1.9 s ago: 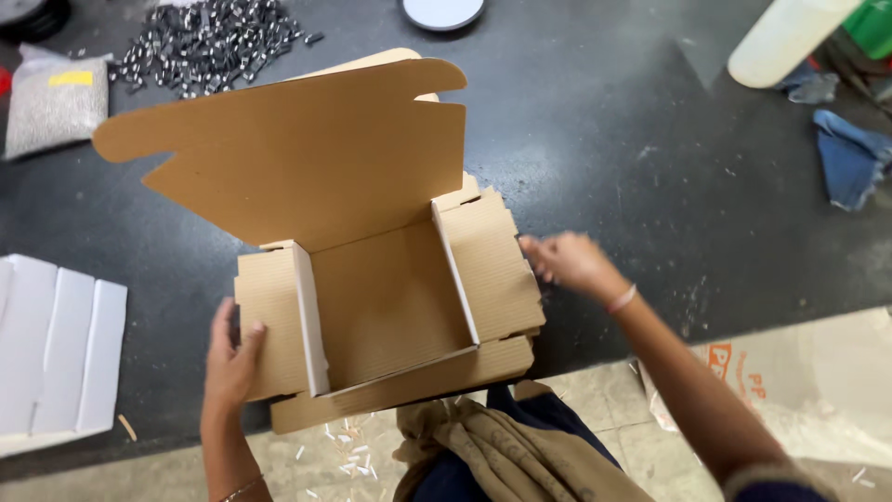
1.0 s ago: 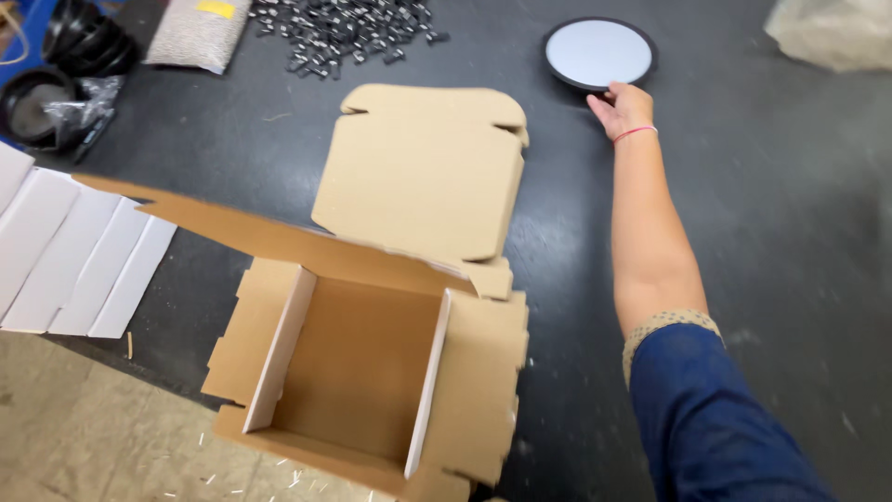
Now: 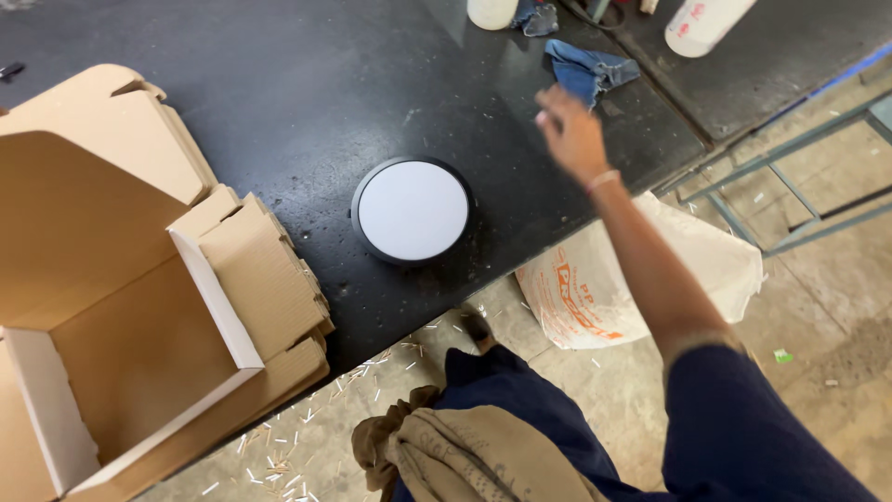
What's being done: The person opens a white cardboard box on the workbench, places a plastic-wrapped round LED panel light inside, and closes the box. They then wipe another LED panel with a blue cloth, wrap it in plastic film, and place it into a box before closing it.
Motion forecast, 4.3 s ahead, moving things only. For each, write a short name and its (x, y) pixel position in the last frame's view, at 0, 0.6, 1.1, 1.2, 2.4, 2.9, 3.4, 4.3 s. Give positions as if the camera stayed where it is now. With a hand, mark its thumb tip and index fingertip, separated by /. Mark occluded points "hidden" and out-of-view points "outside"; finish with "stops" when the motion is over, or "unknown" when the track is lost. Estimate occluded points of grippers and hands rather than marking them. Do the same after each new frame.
blue cloth: (588, 70) (576, 37) outside outside (538, 204) outside (592, 8) (430, 147)
white bottle with red hazard symbols: (708, 20) (708, 20) (703, 3) (703, 5) (508, 128) (527, 76) (555, 38) (555, 38)
right hand: (538, 117)/(536, 99) (596, 46)/(583, 38) outside outside (509, 196)/(513, 196) outside/(590, 4) (544, 10)/(548, 1) (447, 163)/(426, 148)

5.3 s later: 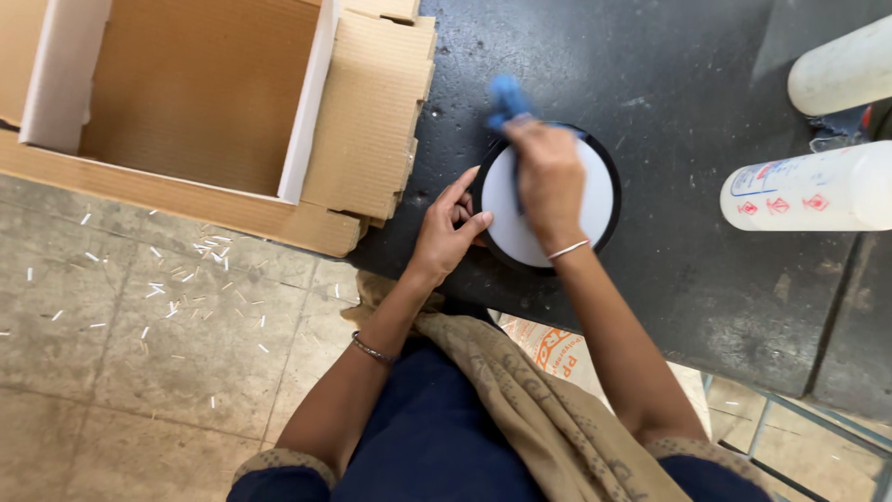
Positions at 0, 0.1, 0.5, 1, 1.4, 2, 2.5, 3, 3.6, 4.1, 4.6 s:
round LED panel light with black rim: (548, 195) (547, 197) (555, 194) (555, 194) (563, 186) (566, 180) (571, 203) (572, 223) (562, 170) stops
blue cloth: (511, 114) (500, 116) (481, 199) (512, 223) (622, 164) (539, 191) (640, 188) (646, 218) (620, 140) (551, 140) (494, 131)
left hand: (491, 216)/(479, 167) (492, 215)/(479, 167) (441, 194)/(450, 167) (479, 180)/(474, 166) (495, 197)/(487, 155) (499, 198)/(489, 153) (519, 242)/(486, 187) (495, 202)/(502, 195) (490, 191)/(490, 166) (492, 196)/(493, 156) (491, 195)/(493, 168)
right hand: (534, 139)/(522, 120) (519, 148)/(505, 129) (501, 214)/(481, 204) (535, 253)/(516, 240) (627, 205)/(613, 181) (554, 222)/(540, 200) (641, 227)/(638, 200) (644, 252)/(646, 232) (610, 189)/(602, 161) (559, 186)/(553, 157) (511, 179)/(498, 153)

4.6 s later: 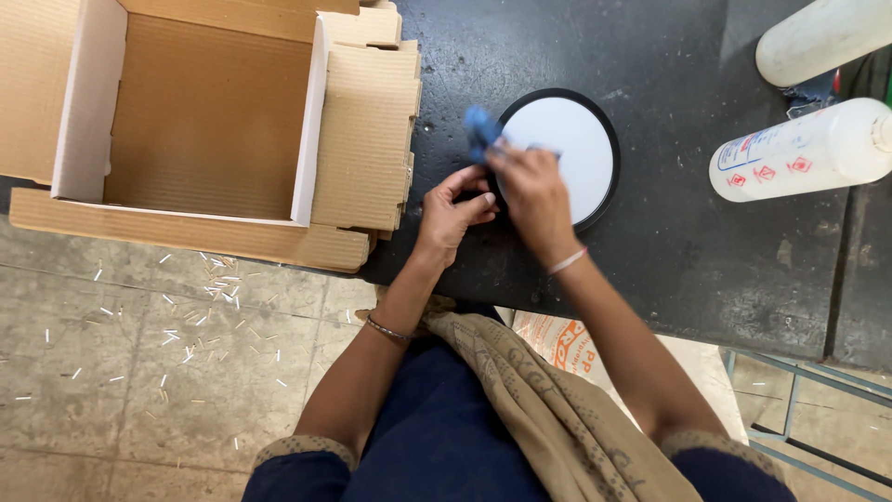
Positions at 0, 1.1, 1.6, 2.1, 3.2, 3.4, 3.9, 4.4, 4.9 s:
blue cloth: (486, 137) (588, 80) (485, 228) (702, 158) (693, 193) stops
left hand: (491, 198)/(489, 173) (491, 196)/(487, 172) (482, 195)/(478, 170) (462, 181)/(456, 163) (672, 292)/(681, 283) (654, 277)/(655, 265) (568, 244)/(565, 243) (678, 301)/(683, 290) (590, 340)/(585, 337)
right hand: (508, 179)/(493, 156) (592, 116)/(585, 97) (514, 267)/(502, 245) (719, 197)/(727, 176) (659, 431)/(656, 421) (628, 376)/(620, 374) (582, 362)/(578, 361) (721, 423)/(725, 421) (767, 428)/(782, 429)

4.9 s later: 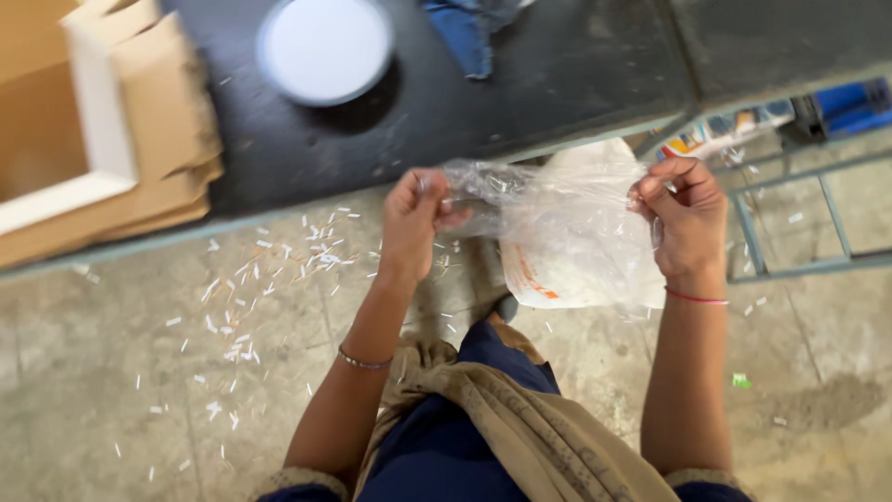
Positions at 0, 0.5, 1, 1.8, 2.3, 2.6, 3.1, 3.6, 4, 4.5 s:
round LED panel light with black rim: (325, 46) (325, 46) (325, 46) (325, 46) (325, 46) (325, 46) outside outside stops
clear plastic bag: (544, 209) (402, 348) (272, 328) (342, 194) (364, 149) (343, 175) (350, 137) (343, 73) (356, 86) (350, 83)
left hand: (440, 180)/(447, 186) (393, 288)/(407, 265) (361, 306)/(375, 311) (263, 245)/(273, 251) (275, 193)/(275, 203) (243, 217)/(249, 221) (253, 178)/(258, 184) (279, 45)/(263, 9) (348, 50)/(329, 15) (326, 67)/(299, 37)
right hand: (649, 180)/(660, 173) (418, 224)/(398, 217) (328, 309)/(278, 270) (399, 267)/(394, 144) (452, 212)/(415, 127) (445, 52)/(440, 55) outside outside (425, 103)/(455, 60) (440, 180)/(439, 161)

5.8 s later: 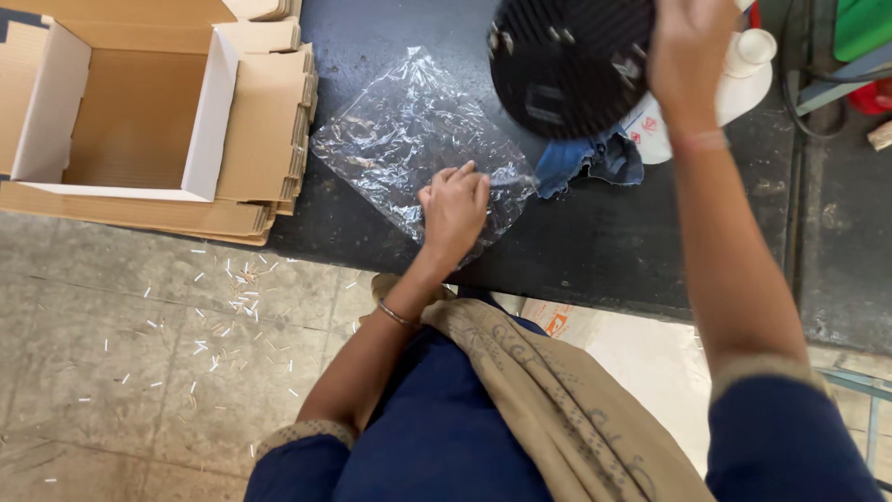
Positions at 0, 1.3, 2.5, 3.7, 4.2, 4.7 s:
round LED panel light with black rim: (573, 59) (454, 187) (417, 175) (416, 193) (417, 194) (405, 198)
clear plastic bag: (421, 151) (454, 174) (446, 130) (437, 162) (436, 170) (423, 174)
left hand: (487, 180)/(482, 175) (536, 231)/(534, 219) (384, 70)/(398, 67) (412, 161)/(423, 141) (419, 164)/(431, 145) (395, 137)/(401, 124)
right hand: (687, 22)/(682, 31) (533, 206)/(525, 191) (518, 128)/(487, 119) (512, 121)/(501, 117) (452, 145)/(444, 134) (439, 150)/(428, 132)

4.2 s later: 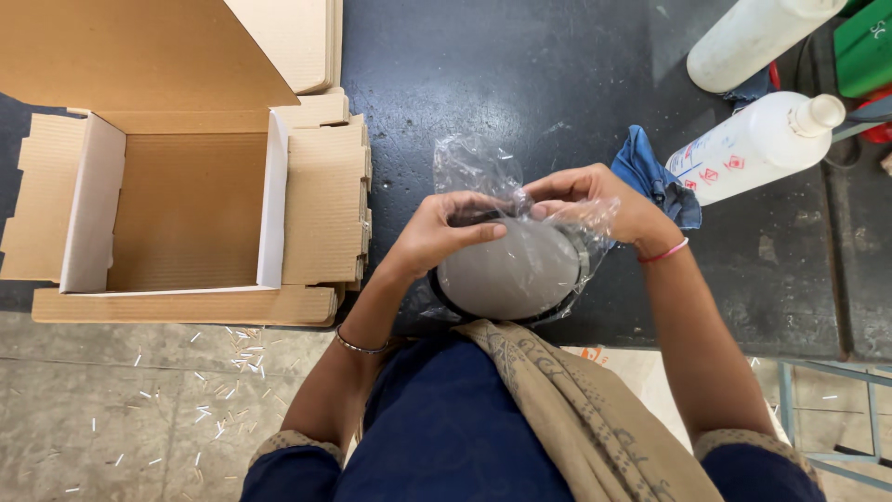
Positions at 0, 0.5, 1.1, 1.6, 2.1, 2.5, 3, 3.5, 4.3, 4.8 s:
round LED panel light with black rim: (509, 265) (507, 274) (504, 275) (510, 278) (511, 277) (515, 273) (453, 300) (159, 191) (151, 215) (151, 215)
clear plastic bag: (513, 234) (511, 240) (534, 247) (524, 262) (521, 262) (515, 266) (449, 330) (130, 211) (47, 235) (47, 235)
white cardboard box with brown interior: (181, 206) (181, 206) (181, 206) (181, 206) (181, 206) (181, 206) (181, 206) (181, 206) (202, 194) (161, 223)
left hand: (501, 232)/(504, 210) (488, 214)/(489, 198) (591, 272)/(554, 205) (524, 221)/(533, 206) (513, 236)/(511, 220) (436, 199)/(419, 187) (385, 310)/(371, 264) (135, 166)/(97, 137) outside (45, 182)/(52, 137)
right hand: (535, 212)/(519, 199) (527, 220)/(506, 199) (527, 229)/(512, 197) (526, 218)/(520, 206) (535, 234)/(528, 220) (547, 235)/(549, 209) (515, 379)/(481, 374) (390, 294)/(373, 270) (293, 17)/outside (289, 178)/(260, 132)

